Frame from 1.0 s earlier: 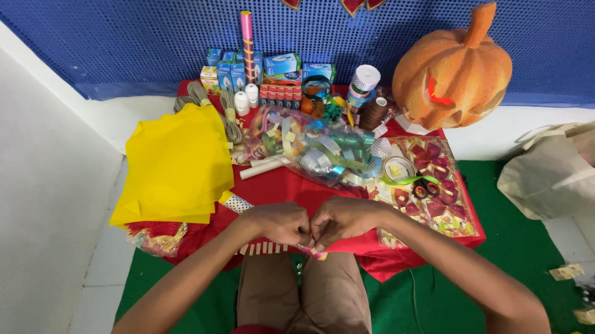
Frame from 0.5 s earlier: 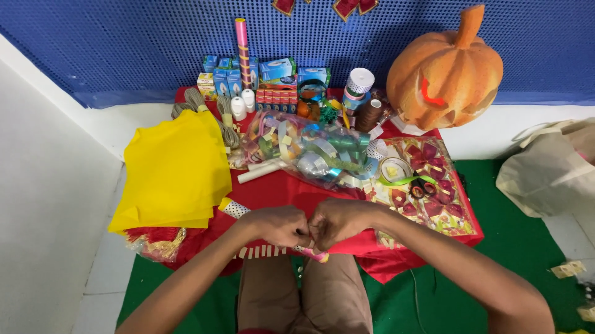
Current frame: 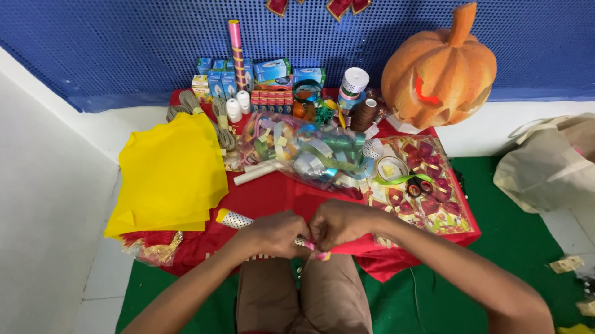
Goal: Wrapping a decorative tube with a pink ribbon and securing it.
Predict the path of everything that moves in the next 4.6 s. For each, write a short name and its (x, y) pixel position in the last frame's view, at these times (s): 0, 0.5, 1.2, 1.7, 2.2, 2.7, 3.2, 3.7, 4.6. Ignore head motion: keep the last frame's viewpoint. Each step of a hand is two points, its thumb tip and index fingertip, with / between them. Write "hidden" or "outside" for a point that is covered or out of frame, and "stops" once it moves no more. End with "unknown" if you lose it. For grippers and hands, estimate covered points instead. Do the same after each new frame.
left hand: (318, 260)/(304, 253) (313, 237)/(303, 231) (315, 236)/(305, 227) (315, 235)/(306, 224) (315, 238)/(307, 227) (314, 238)/(306, 227) (315, 237)/(308, 225) (315, 236)/(306, 225) (314, 235)/(308, 218)
right hand: (317, 252)/(319, 248) (319, 239)/(308, 229) (321, 227)/(314, 221) (332, 219)/(315, 213) (322, 223)/(313, 222) (320, 225)/(311, 222) (319, 224)/(311, 222) (321, 223)/(310, 220) (324, 224)/(317, 216)

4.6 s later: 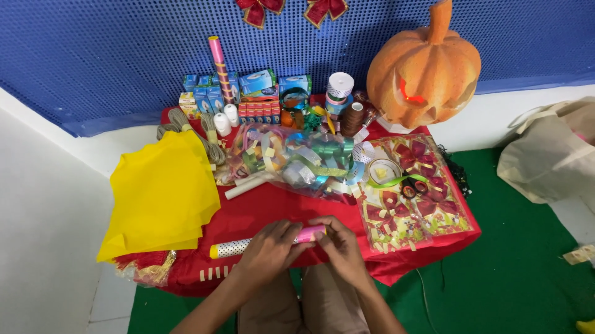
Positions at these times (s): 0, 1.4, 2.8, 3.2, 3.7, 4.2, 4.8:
pink tube wrapped in polka-dot ribbon: (268, 241) (277, 245) (268, 202) (268, 200) (247, 199) (223, 197) (206, 172)
left hand: (308, 244)/(302, 227) (288, 236)/(293, 232) (277, 216)/(275, 194) (283, 223)/(283, 203) (264, 220)/(263, 199) (239, 210)/(241, 203) (224, 182)/(223, 172)
right hand: (317, 233)/(310, 225) (319, 215)/(313, 199) (290, 245)/(287, 230) (293, 242)/(289, 233) (348, 205)/(345, 195) (349, 176)/(344, 164) (310, 178)/(293, 159)

